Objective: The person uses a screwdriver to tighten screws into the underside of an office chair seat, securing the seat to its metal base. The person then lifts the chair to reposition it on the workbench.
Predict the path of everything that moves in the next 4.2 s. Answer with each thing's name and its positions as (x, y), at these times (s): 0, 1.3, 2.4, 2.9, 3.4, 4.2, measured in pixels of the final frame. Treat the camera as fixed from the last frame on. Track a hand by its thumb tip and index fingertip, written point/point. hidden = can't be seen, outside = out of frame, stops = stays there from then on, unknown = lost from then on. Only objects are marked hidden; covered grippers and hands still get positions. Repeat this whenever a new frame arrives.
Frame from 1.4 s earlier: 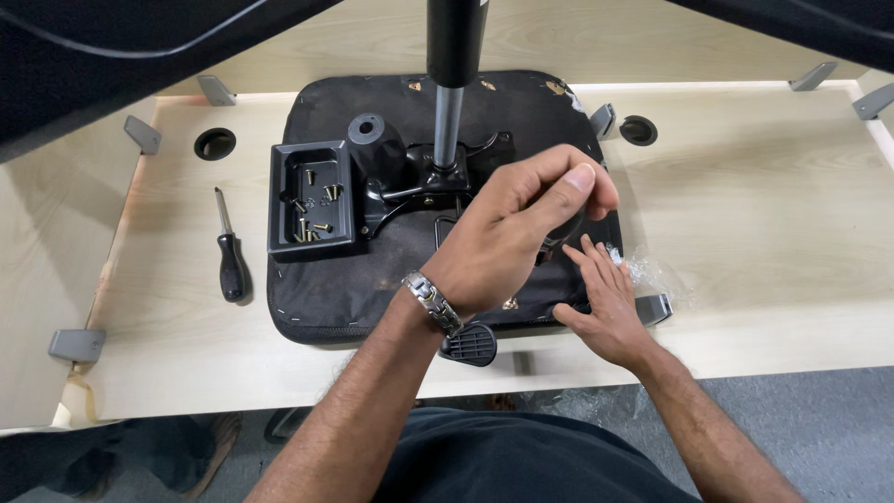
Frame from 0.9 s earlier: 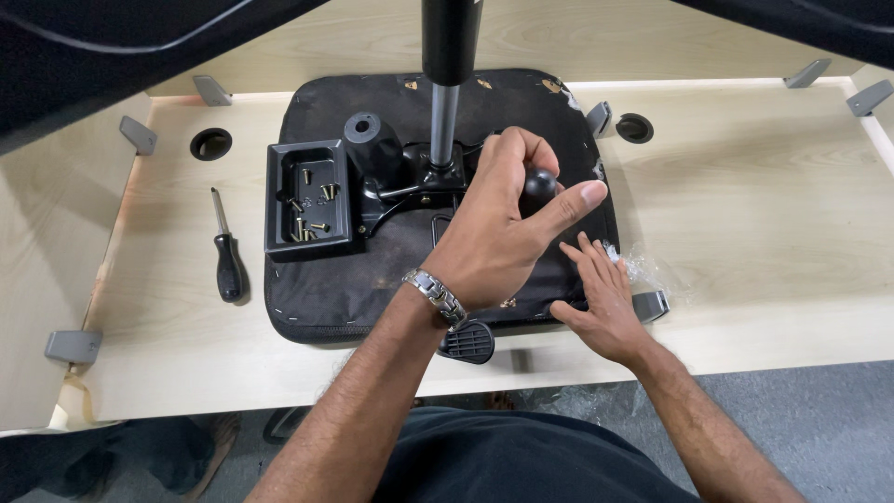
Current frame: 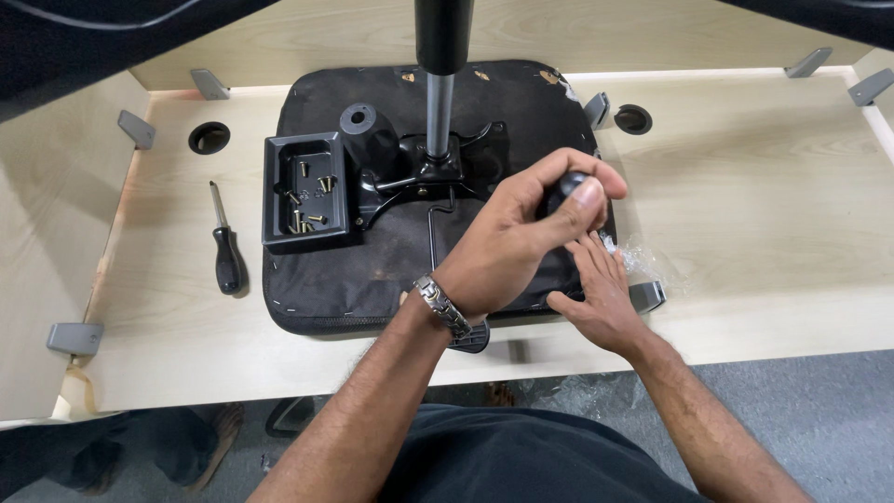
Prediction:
large black-handled screwdriver: (559, 207) (567, 221) (568, 215) (566, 196) (558, 212) (572, 221)
left hand: (599, 190)/(620, 198) (602, 167)/(620, 202) (588, 153)/(604, 191) (607, 168)/(596, 189) (567, 140)/(593, 198) (609, 171)/(625, 196)

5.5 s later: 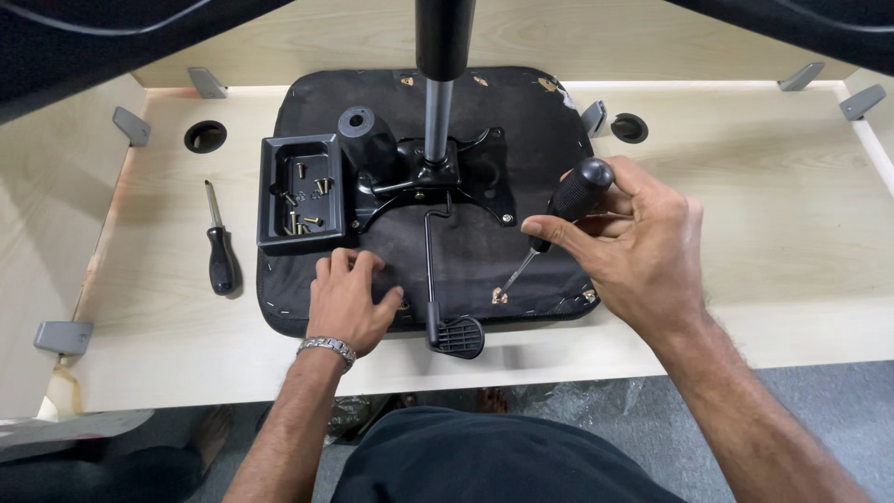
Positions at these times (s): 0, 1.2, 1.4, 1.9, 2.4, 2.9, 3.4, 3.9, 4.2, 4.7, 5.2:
large black-handled screwdriver: (556, 219) (566, 217) (567, 216) (574, 215) (554, 223) (545, 212) (470, 216) (444, 281) (433, 297) stops
left hand: (396, 296)/(379, 270) (407, 310)/(387, 251) (408, 311)/(388, 251) unknown
right hand: (538, 217)/(556, 194) (569, 199)/(623, 196) (569, 203)/(640, 216) (575, 195)/(609, 169) (536, 220)/(575, 200) (535, 198)/(572, 191) (435, 231)/(452, 225) (426, 334)/(417, 293) (419, 333)/(405, 298) stops

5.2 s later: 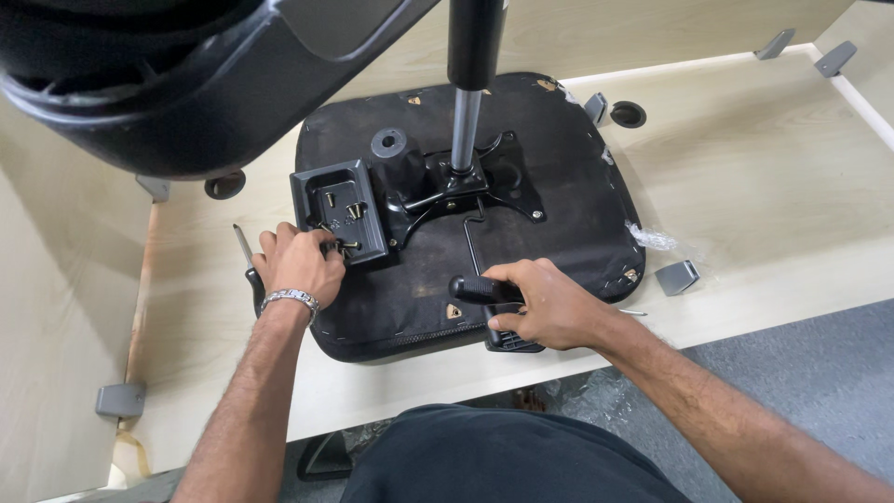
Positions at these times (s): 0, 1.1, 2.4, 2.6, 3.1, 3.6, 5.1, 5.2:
large black-handled screwdriver: (500, 292) (557, 240) (498, 274) (476, 286) (466, 296) (462, 291) (479, 201) (488, 195)
brass screw: (326, 240) (392, 207) (454, 302) hidden hidden hidden (454, 311) (456, 309)
left hand: (334, 259)/(333, 244) (389, 213)/(378, 205) (455, 307)/(437, 284) (432, 315)/(421, 298) (421, 315)/(421, 300) (421, 297)/(415, 300) (462, 325)/(447, 314) (468, 323)/(448, 315)
right hand: (489, 326)/(479, 301) (517, 257)/(536, 269) (476, 303)/(478, 291) (470, 305)/(462, 283) (480, 310)/(459, 302) (476, 306)/(465, 292) (466, 224)/(478, 212) (461, 225)/(469, 208)

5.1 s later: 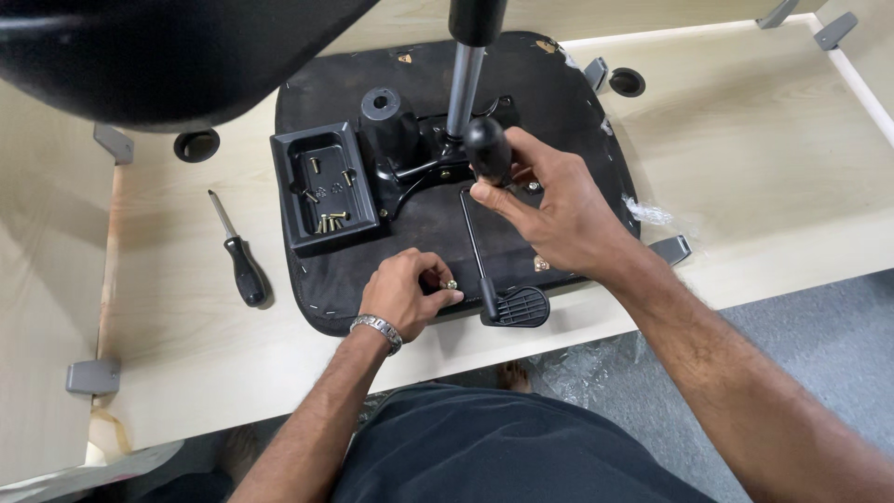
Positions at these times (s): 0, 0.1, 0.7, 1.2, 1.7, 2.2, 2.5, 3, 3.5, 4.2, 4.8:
large black-handled screwdriver: (487, 168) (500, 161) (505, 145) (498, 179) (493, 186) (496, 216) (491, 206) (473, 196) (460, 215) (459, 213) (461, 207)
left hand: (459, 299)/(443, 288) (465, 298)/(444, 289) (456, 283)/(460, 275) (461, 286)/(449, 280) (463, 291)/(449, 283) (468, 280)/(449, 274) (465, 270)/(456, 268) (461, 269)/(470, 266) (425, 199)/(444, 211) (478, 191)/(482, 175) (494, 194)/(472, 156)
right hand: (473, 192)/(485, 180) (470, 193)/(478, 174) (478, 184)/(478, 149) (478, 208)/(481, 191) (470, 225)/(491, 202) (450, 252)/(505, 221) (457, 256)/(468, 231) (458, 236)/(472, 209) (437, 257)/(434, 216) (448, 268)/(444, 216) (459, 270)/(466, 231)

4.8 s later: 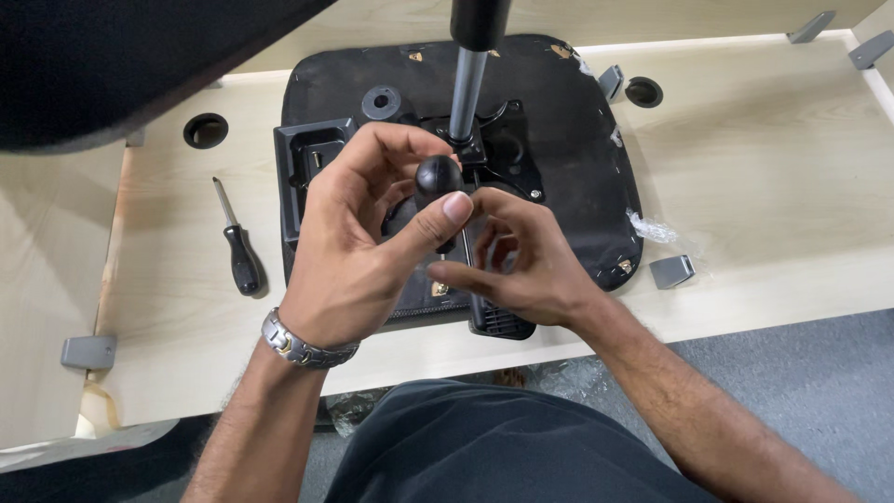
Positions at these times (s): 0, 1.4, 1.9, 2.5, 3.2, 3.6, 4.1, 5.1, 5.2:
large black-handled screwdriver: (440, 217) (429, 232) (426, 229) (447, 229) (470, 222) (458, 218) (450, 227) (458, 216) (456, 217)
left hand: (464, 208)/(446, 168) (458, 183)/(475, 187) (430, 136)/(462, 215) (498, 188)/(461, 175) (506, 201)/(456, 172) (423, 132)/(488, 182) (420, 105)/(475, 198) (458, 126)/(474, 189) (452, 124)/(473, 191)
right hand: (439, 277)/(452, 238) (455, 293)/(475, 289) (464, 294)/(477, 298) (474, 290)/(486, 298) stops

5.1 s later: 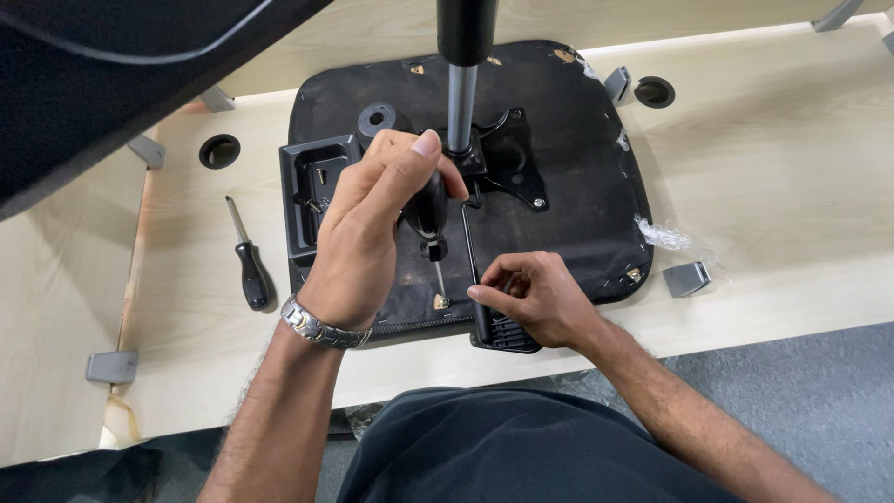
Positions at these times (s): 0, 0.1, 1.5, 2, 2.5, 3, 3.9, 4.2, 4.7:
large black-handled screwdriver: (430, 228) (429, 229) (428, 225) (419, 249) (434, 248) (433, 239) (438, 244) (415, 240) (450, 240)
left hand: (420, 141)/(449, 200) (414, 139)/(448, 201) (396, 145)/(451, 162) (426, 162)/(427, 222) (456, 179)/(456, 193) (416, 164)/(438, 167) (425, 166)/(459, 198) (397, 141)/(425, 186) (440, 168)/(468, 179)
right hand: (471, 292)/(483, 299) (472, 293)/(484, 300) (473, 293)/(487, 299) (484, 277)/(499, 296) (535, 278)/(544, 243) (543, 280)/(543, 242) stops

